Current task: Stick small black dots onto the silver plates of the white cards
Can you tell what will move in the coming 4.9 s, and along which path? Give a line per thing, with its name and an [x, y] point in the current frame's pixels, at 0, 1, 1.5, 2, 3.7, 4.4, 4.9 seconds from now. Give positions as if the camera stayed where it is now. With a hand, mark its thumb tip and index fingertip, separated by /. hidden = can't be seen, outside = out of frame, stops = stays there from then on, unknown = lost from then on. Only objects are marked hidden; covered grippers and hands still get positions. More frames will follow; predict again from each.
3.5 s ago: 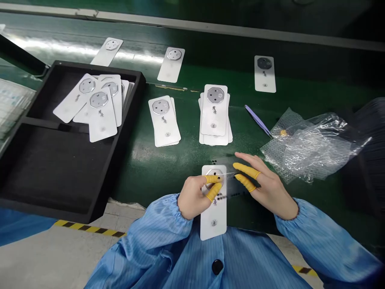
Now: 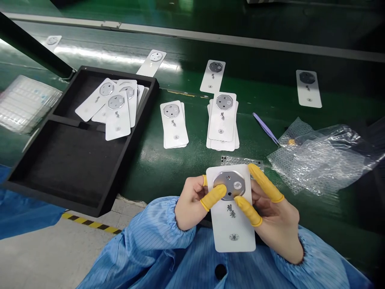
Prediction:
white card with silver plate: [231, 209] [175, 126] [173, 123] stops
white card with silver plate: [309, 88] [325, 82] [313, 64] [195, 183] hidden [198, 200] [197, 196]
clear sheet of black dots: [242, 165] [242, 165] [242, 165] [241, 178] [191, 178] stops
left hand: [233, 191]/[231, 201] [165, 113]/[153, 102] [212, 135]/[187, 107] [197, 171]/[196, 166] unknown
right hand: [238, 202]/[251, 176] [321, 73]/[328, 83] [307, 86]/[299, 87] [242, 200]/[236, 190] [242, 187]/[237, 180] [231, 204]/[223, 190] [223, 209]/[223, 187]

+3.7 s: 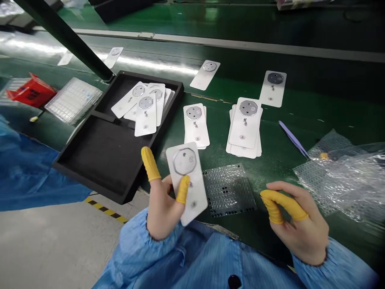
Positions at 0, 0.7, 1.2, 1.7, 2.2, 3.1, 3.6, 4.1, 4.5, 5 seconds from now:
white card with silver plate: hidden [239, 202] [238, 199] [230, 197] [187, 179] [235, 219] [233, 214] [234, 209] [242, 212] [245, 208]
clear sheet of black dots: [229, 190] [229, 190] [229, 190] [230, 191] [231, 191] [263, 179] stops
right hand: [265, 197]/[261, 189] [254, 212]/[249, 197] [246, 217]/[251, 193] [252, 206]/[248, 187] [249, 195]/[246, 182] [239, 200]/[233, 190] [242, 187]/[237, 186] [252, 203]/[254, 191] [265, 214]/[262, 201] [265, 213]/[260, 197]

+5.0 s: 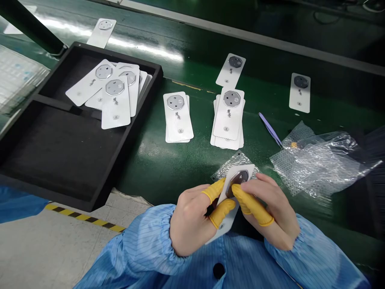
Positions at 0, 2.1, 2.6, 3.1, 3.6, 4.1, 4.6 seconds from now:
white card with silver plate: [231, 202] [185, 116] stops
white card with silver plate: [300, 92] [342, 86] [187, 162] [258, 203] [246, 197] [196, 182] [267, 200]
clear sheet of black dots: [236, 165] [236, 165] [240, 181] [245, 173] [237, 159] stops
left hand: [232, 202]/[233, 198] [202, 137]/[190, 114] [195, 157]/[185, 134] [256, 194]/[248, 184] [242, 188]/[243, 181] [190, 179]/[141, 138] [242, 203]/[241, 185]
right hand: [249, 204]/[246, 190] [343, 70]/[332, 74] [246, 187]/[246, 172] [257, 185]/[252, 171] [246, 183]/[243, 177] [251, 178]/[252, 172] [260, 205]/[255, 190]

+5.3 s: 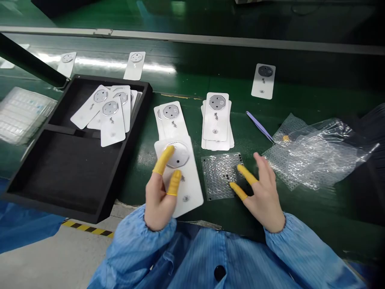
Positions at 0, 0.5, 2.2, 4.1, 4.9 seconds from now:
white card with silver plate: [179, 176] [213, 198] [233, 202] [167, 121] [167, 121]
white card with silver plate: [263, 81] [263, 81] [263, 81] [302, 63] [197, 208]
left hand: [184, 173]/[170, 149] [230, 189]/[228, 181] [234, 207]/[236, 194] [197, 135]/[173, 111] [212, 179]/[210, 183]
right hand: [237, 182]/[241, 164] [238, 173]/[225, 164] [246, 201]/[231, 191] [299, 72]/[286, 71] [243, 200]/[232, 188]

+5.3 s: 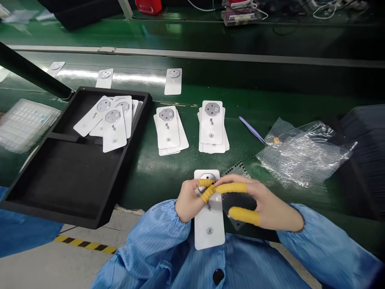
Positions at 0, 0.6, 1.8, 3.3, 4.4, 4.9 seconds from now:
white card with silver plate: [209, 209] [211, 207] [197, 189] [189, 184] [215, 201] [189, 190]
clear sheet of black dots: [237, 193] [237, 193] [237, 193] [235, 187] [233, 172] [233, 172]
left hand: [219, 188]/[220, 188] [216, 188]/[221, 186] [199, 182]/[193, 168] [189, 171]/[190, 167] [217, 188]/[222, 189] [191, 185]/[190, 169]
right hand: [229, 203]/[220, 191] [227, 191]/[217, 179] [233, 175]/[229, 168] [242, 176]/[238, 171] [224, 186]/[218, 180] [232, 183]/[228, 174]

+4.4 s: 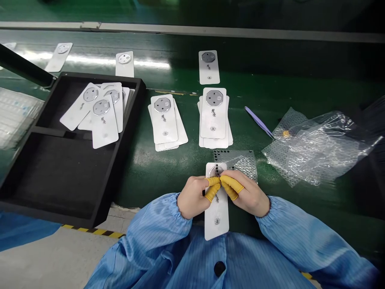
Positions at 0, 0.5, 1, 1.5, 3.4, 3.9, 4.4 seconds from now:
white card with silver plate: [217, 201] [189, 192] [227, 196] [224, 204] [163, 124] stops
white card with silver plate: [209, 67] [209, 67] [209, 67] [209, 67] [236, 66] [235, 64] [235, 62]
left hand: [218, 187]/[224, 188] [189, 186]/[188, 168] [223, 198]/[222, 200] [223, 197]/[227, 199] [152, 121]/[141, 105] [156, 124]/[145, 107] [157, 127]/[150, 110]
right hand: [226, 185]/[219, 179] [235, 183]/[231, 174] unknown

